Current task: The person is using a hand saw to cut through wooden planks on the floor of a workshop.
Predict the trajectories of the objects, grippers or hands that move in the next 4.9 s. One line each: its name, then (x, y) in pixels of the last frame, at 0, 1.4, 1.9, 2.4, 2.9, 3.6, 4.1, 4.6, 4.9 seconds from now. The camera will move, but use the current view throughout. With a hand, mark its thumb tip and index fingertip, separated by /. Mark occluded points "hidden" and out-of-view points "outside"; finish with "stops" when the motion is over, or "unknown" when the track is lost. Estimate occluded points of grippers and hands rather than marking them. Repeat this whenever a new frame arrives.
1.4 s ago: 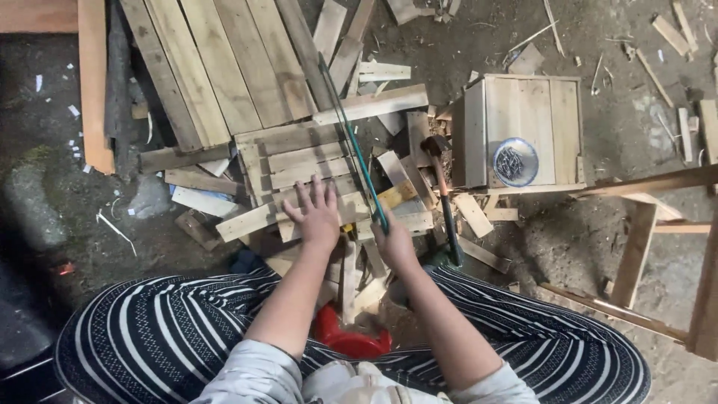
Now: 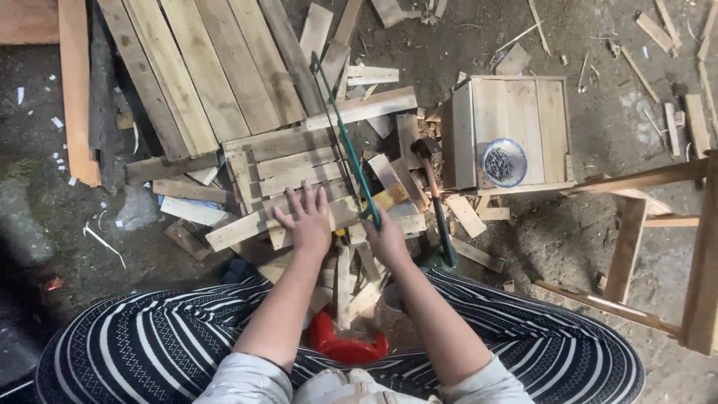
green-framed hand saw: (349, 148) (376, 146) (375, 131) (361, 154) (352, 160) (366, 193) (348, 157) (345, 172) (353, 189)
slatted wooden panel: (289, 183) (301, 183) (301, 168) (298, 184) (290, 183) stops
left hand: (313, 223)/(320, 190) (307, 165)/(306, 152) (306, 152)/(296, 132) (298, 151)/(297, 131) (326, 193)/(309, 158) (322, 219)/(308, 165) (314, 232)/(309, 170) stops
right hand: (363, 226)/(364, 217) (404, 251)/(414, 218) (399, 250)/(411, 220) (378, 241)/(384, 215) (375, 240)/(381, 213) (389, 278)/(398, 248) (363, 225)/(371, 202) (357, 246)/(363, 212) (367, 268)/(375, 231)

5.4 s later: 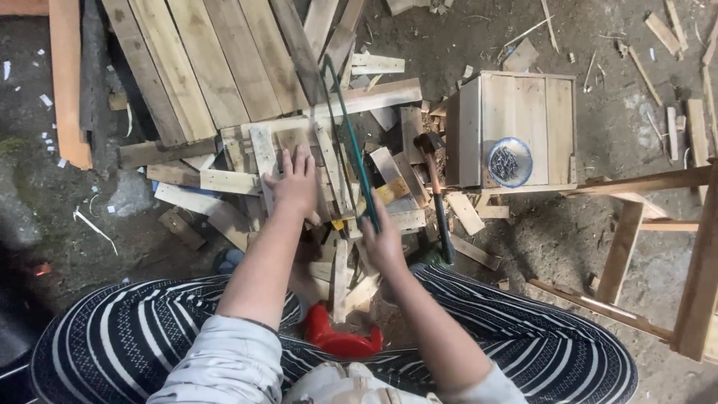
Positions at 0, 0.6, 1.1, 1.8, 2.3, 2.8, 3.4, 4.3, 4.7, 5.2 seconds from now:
green-framed hand saw: (352, 146) (348, 138) (354, 148) (350, 167) (359, 161) (359, 171) (357, 165) (364, 187) (360, 162) (356, 152)
right hand: (361, 222)/(369, 190) (361, 215)/(369, 184) (363, 223)/(372, 191) (351, 243)/(363, 206) (364, 241)/(363, 237) (387, 256)/(371, 265) (386, 239)/(370, 264) (386, 267)/(371, 278) (383, 230)/(366, 252) (378, 224)/(366, 251)

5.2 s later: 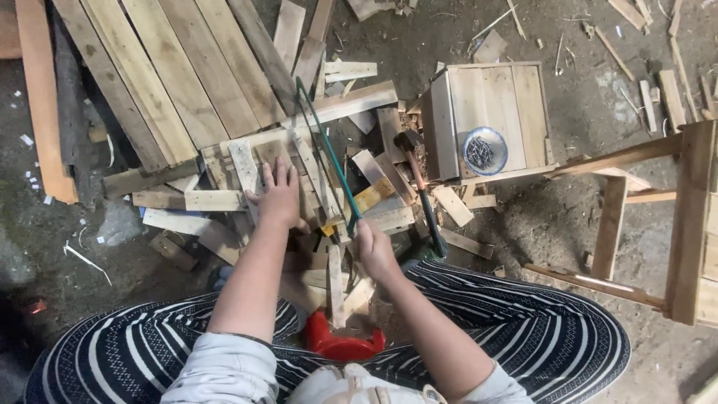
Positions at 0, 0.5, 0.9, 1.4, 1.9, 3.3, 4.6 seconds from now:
green-framed hand saw: (331, 157) (341, 170) (346, 178) (333, 172) (327, 162) (334, 161) (337, 180)
right hand: (360, 225)/(351, 253) (377, 246)/(364, 266) (362, 256)/(352, 257) (354, 256)/(349, 239) (353, 239)/(346, 233) (361, 227)/(347, 246) (361, 255)/(350, 245)

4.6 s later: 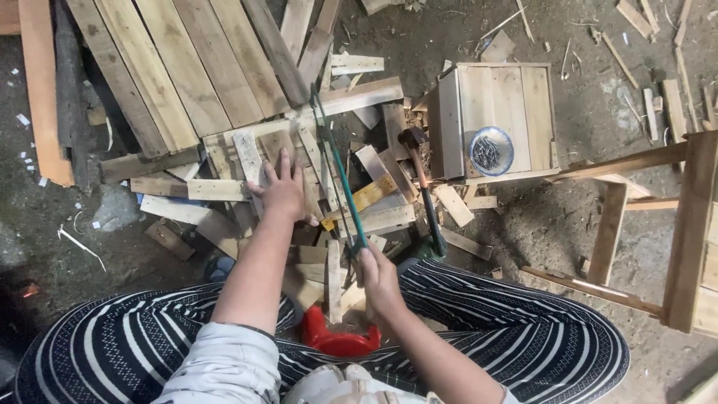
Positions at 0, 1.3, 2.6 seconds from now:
right hand: (363, 250)/(352, 239) (361, 242)/(350, 242) (358, 245)/(356, 226)

